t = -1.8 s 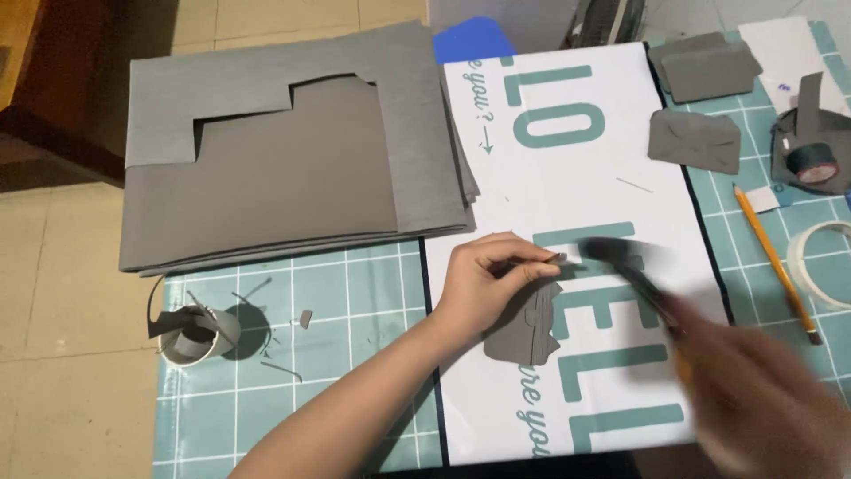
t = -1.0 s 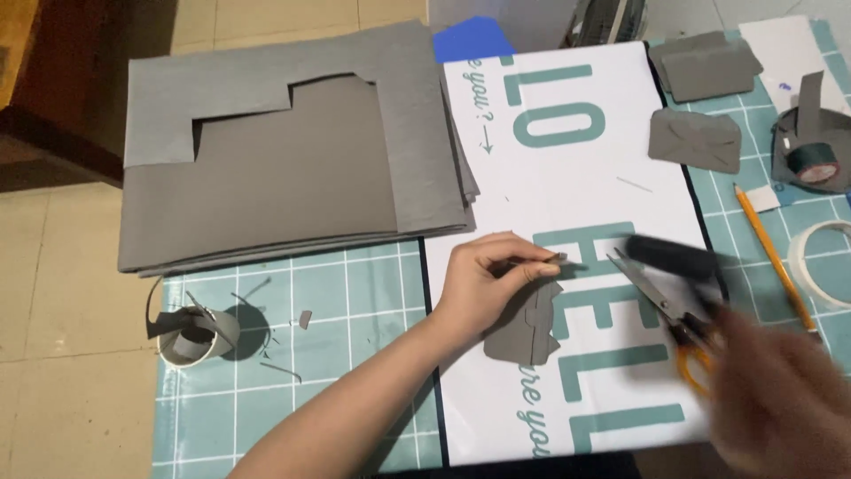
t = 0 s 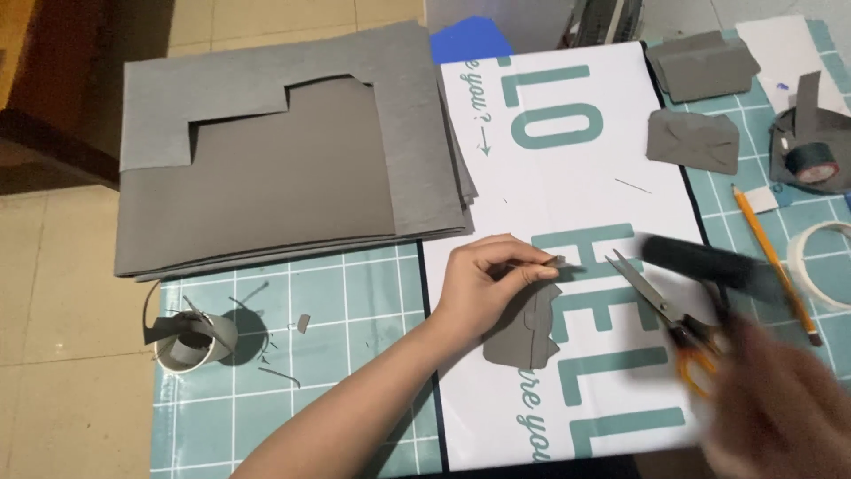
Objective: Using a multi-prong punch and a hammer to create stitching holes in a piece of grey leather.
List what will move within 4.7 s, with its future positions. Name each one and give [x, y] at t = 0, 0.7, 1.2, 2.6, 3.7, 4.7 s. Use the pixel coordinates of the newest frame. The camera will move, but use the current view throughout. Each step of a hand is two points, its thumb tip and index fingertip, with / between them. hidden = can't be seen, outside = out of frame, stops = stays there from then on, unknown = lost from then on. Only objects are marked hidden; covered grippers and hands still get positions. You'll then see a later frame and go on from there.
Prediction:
small black hammer: [715, 293] [660, 279] [648, 269] [605, 277] [625, 281] [698, 287]
right hand: [721, 353]/[714, 317] [691, 332]/[681, 293] [690, 335]/[684, 294] [705, 372]/[685, 340] [684, 355]/[686, 317] [709, 353]/[703, 344]

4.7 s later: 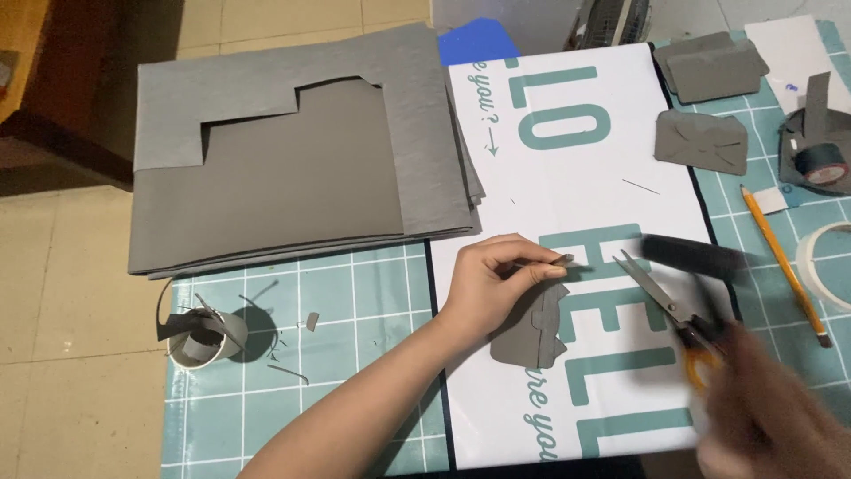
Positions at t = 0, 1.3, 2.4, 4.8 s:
small black hammer: [705, 290] [672, 282] [702, 285] [623, 286]
right hand: [715, 356]/[709, 347] [709, 350]/[710, 353] [739, 329]/[749, 416] [686, 374]/[677, 322]

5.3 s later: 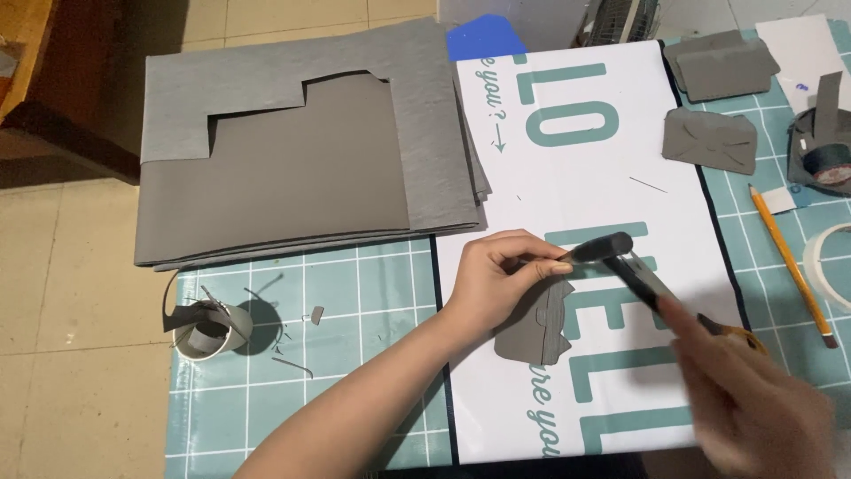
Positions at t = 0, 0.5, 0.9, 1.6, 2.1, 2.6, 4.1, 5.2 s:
small black hammer: [628, 275] [646, 277] [703, 211] [710, 235] stops
metal multi-prong punch: [562, 258] [571, 260] [572, 261] [566, 258] [567, 260] [565, 263] [622, 202] [622, 202]
layered grey leather piece: [535, 325] [535, 325] [535, 325] [535, 325] [535, 325] [535, 325] [569, 320] [575, 306]
left hand: [564, 266]/[565, 257] [568, 269]/[569, 262] [568, 269]/[569, 263] [565, 267]/[565, 256] [559, 324]/[541, 282] [566, 360]/[542, 295] [536, 305]/[532, 268] [543, 311]/[532, 336]
right hand: [688, 349]/[681, 322] [704, 364]/[695, 310] [737, 271]/[732, 223] [586, 286]/[595, 241] [556, 261]/[561, 253] [551, 272]/[554, 262] [590, 266]/[590, 246] [614, 322]/[631, 320]

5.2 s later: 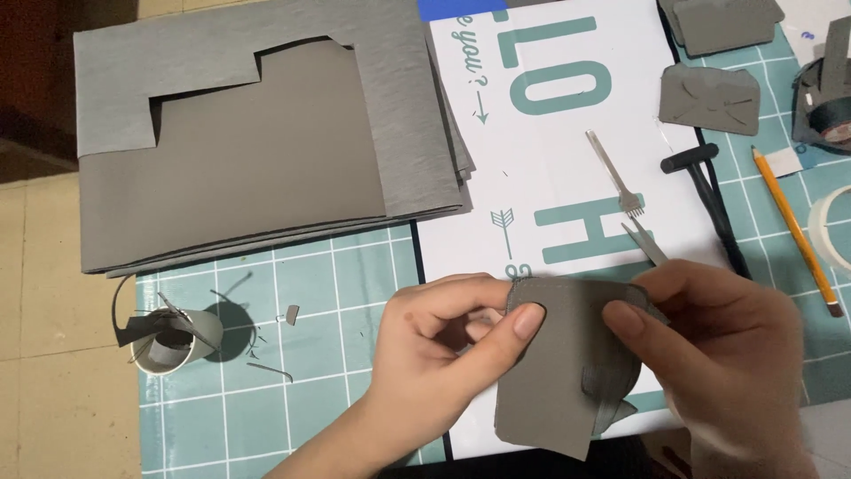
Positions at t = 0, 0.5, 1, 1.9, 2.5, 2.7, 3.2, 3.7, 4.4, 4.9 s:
layered grey leather piece: [569, 362] [553, 344] [561, 340] [643, 249] hidden hidden hidden hidden [561, 241] hidden
left hand: [532, 314]/[519, 342] [528, 301]/[500, 343] [530, 301]/[517, 338] [485, 233]/[464, 287] [470, 226]/[450, 282] [471, 228]/[457, 285] [475, 235]/[458, 291] [474, 233]/[461, 292] [491, 247]/[513, 263] [478, 260]/[481, 251]
right hand: [611, 313]/[631, 309] [609, 303]/[627, 303] [608, 294]/[617, 296] [671, 138]/[676, 141] [680, 113]/[673, 111] [669, 218]/[647, 177] [617, 302]/[614, 297] [556, 306]/[568, 312] [559, 293]/[577, 318] [531, 354]/[530, 359]

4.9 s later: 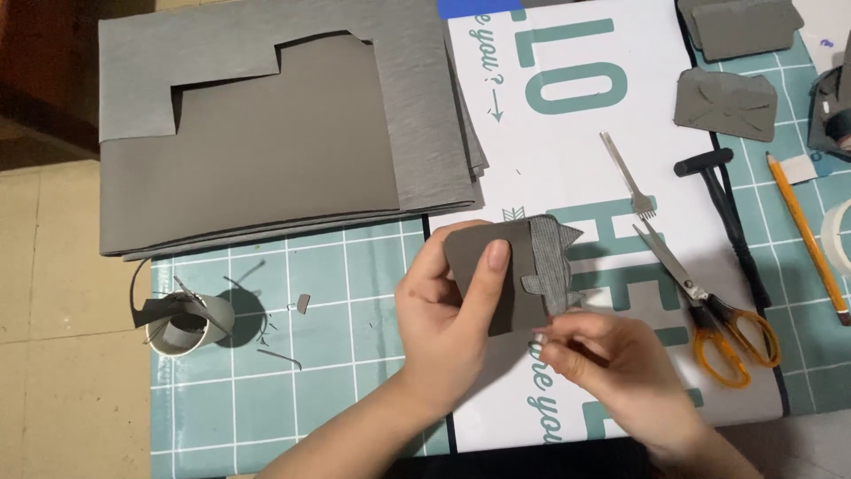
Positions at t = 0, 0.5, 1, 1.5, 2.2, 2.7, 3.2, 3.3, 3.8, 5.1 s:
layered grey leather piece: [516, 273] [530, 284] [538, 302] [551, 299] [559, 262] [560, 266] [551, 298] stops
thin sewing needle: hidden hidden [683, 198] [700, 205] [671, 156] [685, 156] [652, 207] [646, 217] [613, 268] [593, 262]
left hand: [495, 251]/[497, 243] [515, 252]/[520, 246] [531, 261]/[535, 270] [520, 259]/[562, 253] [551, 287]/[553, 221] [553, 294]/[557, 237] [535, 260]/[554, 245] [530, 259]/[551, 244] [533, 263]/[552, 248] [538, 274]/[556, 251]
right hand: [540, 349]/[539, 355] [710, 244]/[684, 272] [571, 265]/[649, 258] [593, 266]/[659, 257] [592, 206]/[652, 202] [598, 215]/[659, 224] [644, 251]/[684, 226] [703, 248]/[679, 287] [627, 282]/[645, 282] [611, 277]/[649, 295]

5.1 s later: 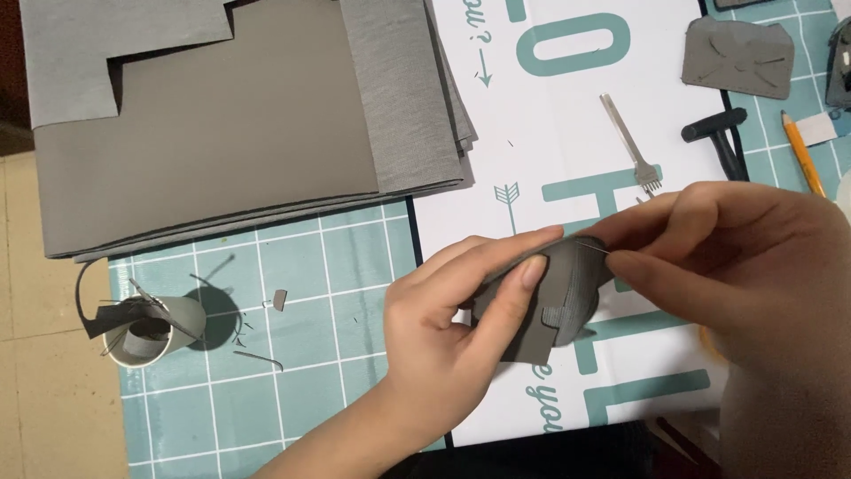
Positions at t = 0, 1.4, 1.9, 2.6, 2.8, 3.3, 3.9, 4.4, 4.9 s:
layered grey leather piece: [548, 299] [586, 295] [537, 296] [544, 294] [579, 264] [514, 269] [539, 309] [543, 308] [568, 281]
thin sewing needle: [594, 247] [594, 306] [590, 267] [582, 258] hidden hidden hidden [579, 265] hidden
left hand: [533, 269]/[553, 240] [542, 297]/[559, 266] [516, 251]/[534, 231] [522, 270]/[552, 240] [532, 303]/[572, 260] [486, 249]/[520, 216] [523, 264]/[545, 239] [528, 276]/[548, 246] [538, 335]/[583, 299]
right hand: [615, 264]/[660, 285] [603, 308]/[626, 311] [603, 266]/[622, 256] [594, 256]/[604, 256] [585, 261]/[605, 267] [620, 274]/[631, 279] [615, 275]/[640, 266] [590, 288]/[604, 294] [602, 299]/[615, 312]

